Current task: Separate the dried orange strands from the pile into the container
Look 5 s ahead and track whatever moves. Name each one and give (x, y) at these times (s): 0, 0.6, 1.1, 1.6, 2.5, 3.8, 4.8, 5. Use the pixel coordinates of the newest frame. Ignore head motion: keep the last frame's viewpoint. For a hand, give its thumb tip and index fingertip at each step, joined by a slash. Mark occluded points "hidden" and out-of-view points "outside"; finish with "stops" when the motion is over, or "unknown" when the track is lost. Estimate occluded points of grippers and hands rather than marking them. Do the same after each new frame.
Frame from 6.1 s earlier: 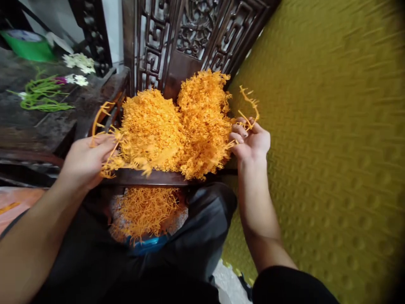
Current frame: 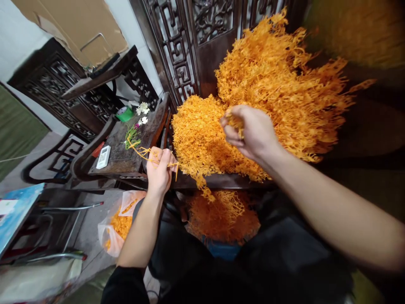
orange branching strand: (161, 160) (169, 168) (192, 172) (164, 151) (189, 163) (176, 163) (172, 166) (173, 168)
left hand: (173, 149)/(162, 159) (188, 157)/(174, 166) (186, 163)/(192, 160) (180, 151)/(179, 147) (208, 175)/(198, 164) (190, 156)/(176, 158) (182, 159)/(176, 159) (184, 163)/(176, 162)
right hand: (225, 115)/(226, 117) (189, 154)/(190, 168) (191, 157)/(202, 168) (198, 147)/(198, 149) (204, 118)/(208, 126) unknown

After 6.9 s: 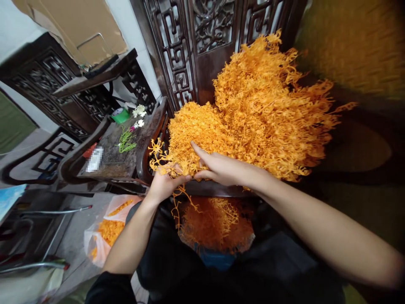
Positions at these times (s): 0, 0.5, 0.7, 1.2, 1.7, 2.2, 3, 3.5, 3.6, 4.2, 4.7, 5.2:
orange branching strand: (174, 171) (175, 169) (173, 169) (168, 168) (171, 164) (183, 169) (188, 177) (186, 185) (180, 194) (186, 182) (172, 187) (175, 177)
left hand: (192, 176)/(182, 178) (194, 176)/(182, 176) (192, 175)/(180, 175) (189, 167)/(174, 168) (188, 165)/(175, 167) (189, 160)/(185, 166) (202, 171)/(198, 169) (199, 179)/(197, 175) (197, 182)/(195, 178) (189, 161)/(191, 178) (184, 169)/(175, 189) (182, 165)/(173, 183)
right hand: (194, 175)/(191, 143) (192, 170)/(186, 151) (191, 162)/(187, 159) unknown

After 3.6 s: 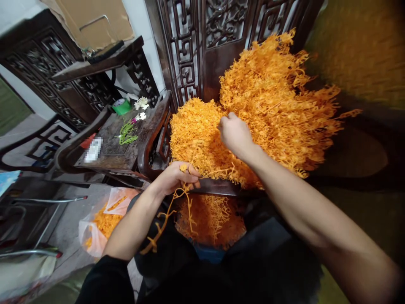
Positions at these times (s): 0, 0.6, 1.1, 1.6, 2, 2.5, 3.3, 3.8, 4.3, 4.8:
orange branching strand: (180, 187) (187, 177) (174, 180) (177, 171) (179, 168) (181, 170) (185, 183) (178, 188) (171, 194) (185, 166)
left hand: (198, 177)/(196, 173) (192, 155)/(192, 173) (187, 163)/(176, 183) (185, 159)/(175, 177) (184, 156)/(175, 174) (188, 157)/(178, 176) (189, 171)/(175, 185) (187, 176)/(173, 189) (188, 185)/(174, 198) (189, 163)/(186, 177)
right hand: (219, 131)/(216, 132) (191, 148)/(206, 156) (207, 130)/(216, 139) (207, 150)/(203, 157) (215, 155)/(205, 157) (196, 158)/(201, 161) (185, 123)/(191, 110) (170, 165)/(181, 167) (198, 125)/(213, 132) (195, 107)/(194, 107)

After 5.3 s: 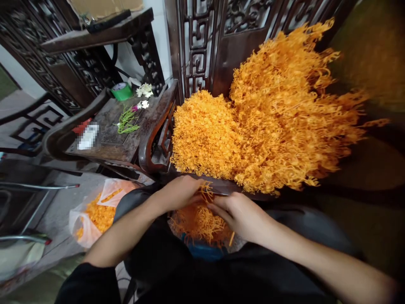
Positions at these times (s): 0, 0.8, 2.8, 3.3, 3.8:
orange branching strand: (208, 194) (248, 222) hidden hidden hidden
left hand: (201, 192)/(199, 192) (205, 137)/(206, 136) (162, 129)/(151, 118) (157, 135)/(153, 124) unknown
right hand: (205, 209)/(225, 220) (226, 190)/(230, 205) (393, 122)/(337, 110) (311, 117)/(326, 105) (371, 78)/(368, 65)

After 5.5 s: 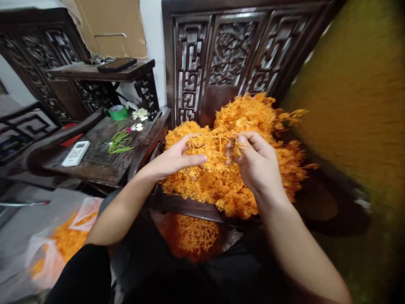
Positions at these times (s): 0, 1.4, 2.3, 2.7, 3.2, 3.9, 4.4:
bushy orange strand cluster: (214, 150) (199, 198) (194, 201) (197, 207) (206, 214) (200, 205) (207, 210)
left hand: (205, 156)/(204, 138) (194, 178)/(194, 166) (182, 174)/(190, 153) (182, 169)/(181, 166) (188, 167)/(187, 163) (195, 182)/(191, 180) (197, 192)/(199, 177)
right hand: (236, 135)/(237, 140) (213, 175)/(208, 178) (212, 190)/(207, 203) (215, 191)/(203, 195) (207, 184)/(198, 193) (208, 185)/(204, 196) (204, 192)/(201, 193)

